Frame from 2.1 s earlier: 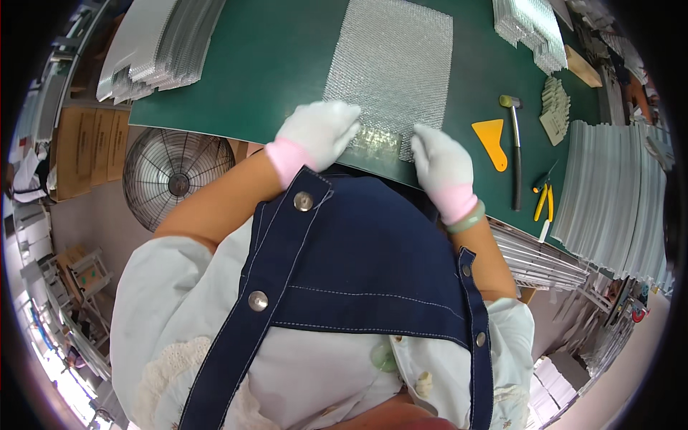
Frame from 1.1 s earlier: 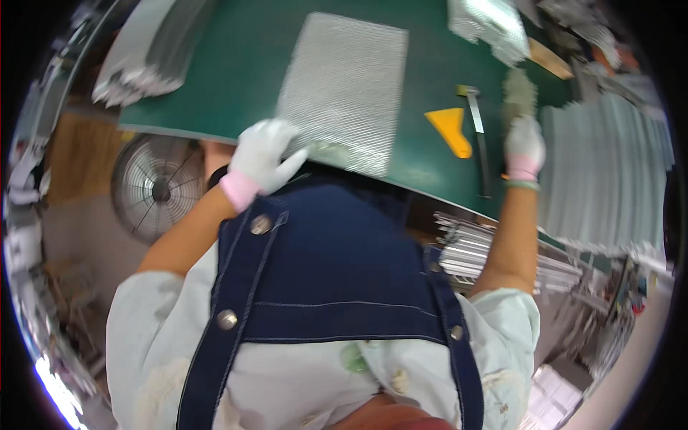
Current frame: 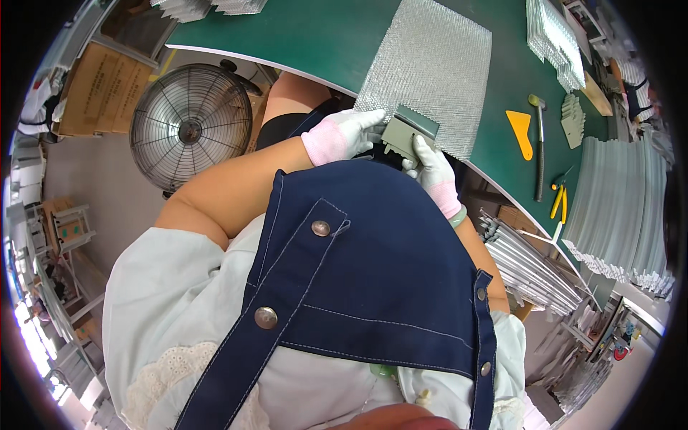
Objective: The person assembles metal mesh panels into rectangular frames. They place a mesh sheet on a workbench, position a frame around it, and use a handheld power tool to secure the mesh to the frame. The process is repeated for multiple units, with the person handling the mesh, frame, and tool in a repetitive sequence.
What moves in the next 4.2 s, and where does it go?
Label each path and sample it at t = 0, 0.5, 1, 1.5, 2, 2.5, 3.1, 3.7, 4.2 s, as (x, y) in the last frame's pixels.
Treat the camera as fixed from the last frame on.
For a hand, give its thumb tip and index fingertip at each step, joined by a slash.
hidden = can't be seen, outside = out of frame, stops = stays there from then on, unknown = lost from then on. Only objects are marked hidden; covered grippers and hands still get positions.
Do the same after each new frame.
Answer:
silver metal mesh sheet: (428, 73) (431, 71) (431, 71) (447, 73) (438, 92) (438, 94) (461, 75) stops
gray-green plastic latch plate: (406, 138) (409, 137) (410, 135) (412, 121) (419, 148) (419, 149) (453, 126) (421, 140) (421, 140)
bendable aluminum frame strip: hidden hidden hidden hidden hidden hidden hidden (546, 270) (556, 158)
left hand: (380, 112)/(394, 120) (389, 126)/(388, 134) (384, 125)/(369, 121) (418, 104)/(439, 86) (423, 121)/(441, 106) (425, 122)/(442, 108) (402, 125)/(451, 112) (421, 154)/(460, 143) (509, 58)/(550, 101)
right hand: (418, 136)/(408, 137) (443, 137)/(418, 132) (435, 149)/(404, 150) (407, 122)/(387, 126) (420, 148)/(401, 154) (419, 147)/(400, 146) (495, 243)/(499, 238) (501, 245)/(501, 239) (477, 250)/(487, 219)

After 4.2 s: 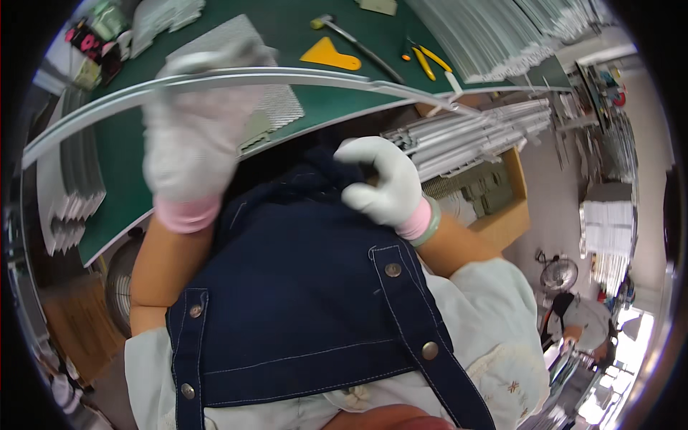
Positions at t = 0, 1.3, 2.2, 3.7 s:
bendable aluminum frame strip: (285, 75) (287, 197) (309, 197) (292, 191)
left hand: (154, 106)/(219, 63) (222, 187)/(218, 202) (222, 208)/(229, 209) (217, 191)/(222, 179)
right hand: (356, 194)/(342, 162) (306, 139)/(312, 112) (318, 159)/(322, 164) (302, 142)/(301, 138)

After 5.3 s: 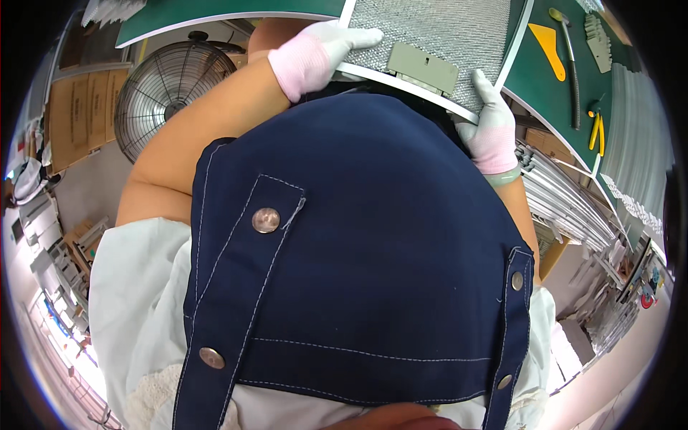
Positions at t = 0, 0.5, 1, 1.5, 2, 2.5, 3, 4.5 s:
silver metal mesh sheet: (432, 19) (431, 25) (426, 17) (423, 5) outside outside outside hidden
gray-green plastic latch plate: (424, 68) (416, 73) (411, 72) (412, 80) (415, 69) (403, 71) (402, 63) (380, 86)
bendable aluminum frame strip: (413, 89) (406, 89) (402, 90) (406, 104) (408, 100) (401, 105) (401, 103) (408, 117)
left hand: (374, 32)/(382, 37) (359, 38)/(364, 36) (361, 36)/(369, 35) (359, 32)/(363, 42) (362, 9)/(376, 12) (351, 21)/(356, 26) (347, 3)/(355, 16) outside
right hand: (478, 74)/(470, 65) (467, 74)/(459, 70) (486, 75)/(475, 72) (483, 86)/(468, 75) (495, 76)/(481, 66) (473, 92)/(475, 74) (484, 83)/(467, 68) (512, 107)/(515, 65)

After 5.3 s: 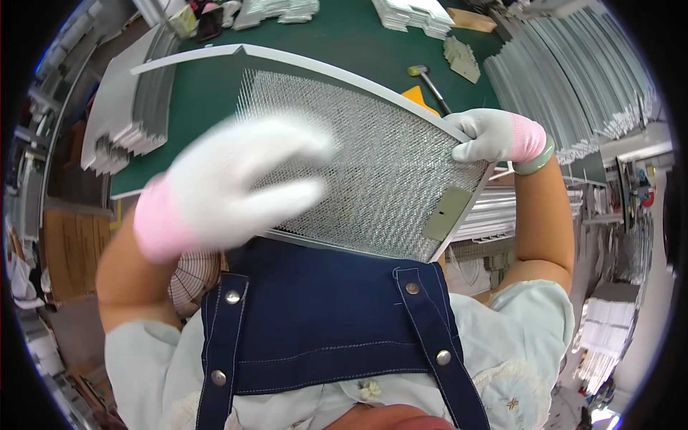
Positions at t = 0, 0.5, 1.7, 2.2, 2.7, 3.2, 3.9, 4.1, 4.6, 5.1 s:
silver metal mesh sheet: (363, 167) (330, 182) (315, 193) (313, 187) (313, 191) (327, 170) (247, 129) (265, 204) (255, 204) (264, 206)
gray-green plastic latch plate: (446, 213) (447, 204) (431, 212) (427, 201) (424, 209) (430, 214) (172, 225) (180, 250) (179, 246) (181, 238)
bendable aluminum frame strip: (464, 215) (459, 218) (441, 238) (439, 229) (437, 233) (442, 231) (169, 244) (175, 270) (168, 263) (170, 256)
left hand: (308, 196)/(323, 161) (387, 130)/(377, 116) (277, 115)/(260, 108) (269, 121)/(264, 118) (262, 122)/(255, 118) (234, 176)/(217, 156) (225, 76)/(215, 70) (267, 162)/(258, 129) (220, 145)/(203, 141) (239, 132)/(219, 138)
right hand: (453, 154)/(438, 147) (405, 119)/(428, 120) (316, 117)/(340, 113) (315, 117)/(324, 119) (312, 120)/(331, 120) (352, 110)/(365, 118) (355, 195)/(343, 172) (357, 221)/(345, 208) (266, 120)/(293, 109) (269, 114)/(303, 112)

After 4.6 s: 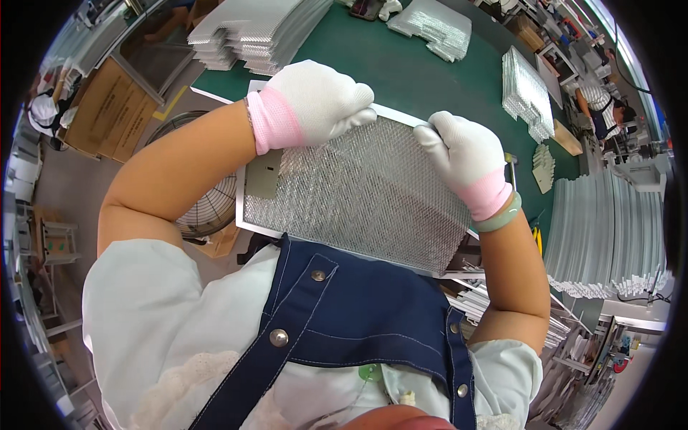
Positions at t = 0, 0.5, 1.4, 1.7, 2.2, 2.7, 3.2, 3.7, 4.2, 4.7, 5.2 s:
silver metal mesh sheet: (360, 188) (362, 195) (351, 196) (355, 198) (355, 204) (358, 198) (365, 199) (376, 177) (512, 71) (476, 98) (481, 85)
gray-green plastic latch plate: (262, 175) (265, 170) (265, 176) (262, 173) (260, 182) (260, 175) (259, 179) (258, 183) (402, 109) (414, 163) (421, 133)
bendable aluminum frame strip: (240, 183) (242, 178) (243, 185) (241, 181) (238, 186) (240, 179) (244, 199) (244, 195) (390, 110) (403, 170) (411, 136)
left hand: (364, 120)/(349, 106) (387, 123)/(362, 113) (373, 121)/(365, 113) (381, 142)/(366, 128) (378, 147)/(360, 128) (381, 138)/(365, 123) (439, 171)/(424, 154) (411, 117)/(392, 113) (489, 5)/(486, 15) (468, 51)/(489, 44) (463, 36)/(471, 23)
right hand: (418, 132)/(437, 138) (419, 127)/(437, 143) (411, 134)/(425, 140) (408, 142)/(422, 148) (432, 156)/(443, 162) (454, 159)/(466, 167) (460, 174)/(473, 179) (482, 265)/(476, 250) (558, 154)/(572, 127) (532, 124)/(545, 97) (530, 123)/(542, 97)

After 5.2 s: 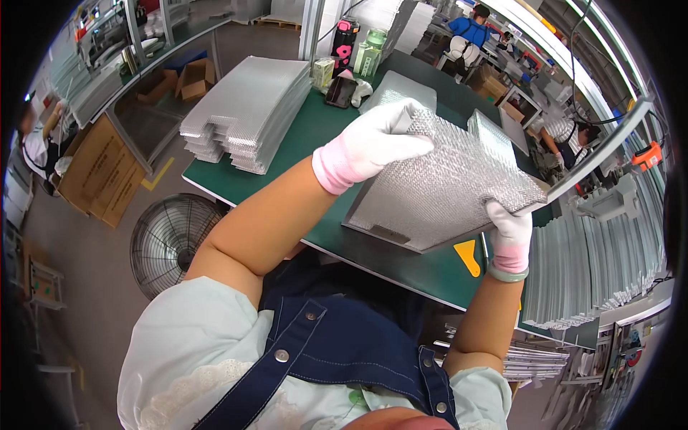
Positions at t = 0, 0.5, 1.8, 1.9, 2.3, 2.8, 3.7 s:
silver metal mesh sheet: (441, 183) (440, 176) (442, 176) (442, 178) (443, 180) (439, 168) (432, 166)
gray-green plastic latch plate: (390, 234) (389, 222) (386, 229) (387, 229) (387, 229) (399, 225) (398, 222)
bendable aluminum frame strip: (382, 239) (382, 226) (381, 232) (383, 233) (383, 235) (391, 232) (394, 227)
left hand: (423, 145)/(430, 128) (438, 149)/(430, 131) (358, 219)/(358, 212) (357, 218)/(355, 211) (356, 219)/(360, 209) (440, 109)/(435, 105) (422, 107)/(422, 107)
right hand: (488, 203)/(499, 174) (481, 192)/(492, 167) (412, 250)/(416, 231) (412, 250)/(416, 231) (409, 253)/(414, 236) (476, 198)/(477, 177) (496, 150)/(504, 118)

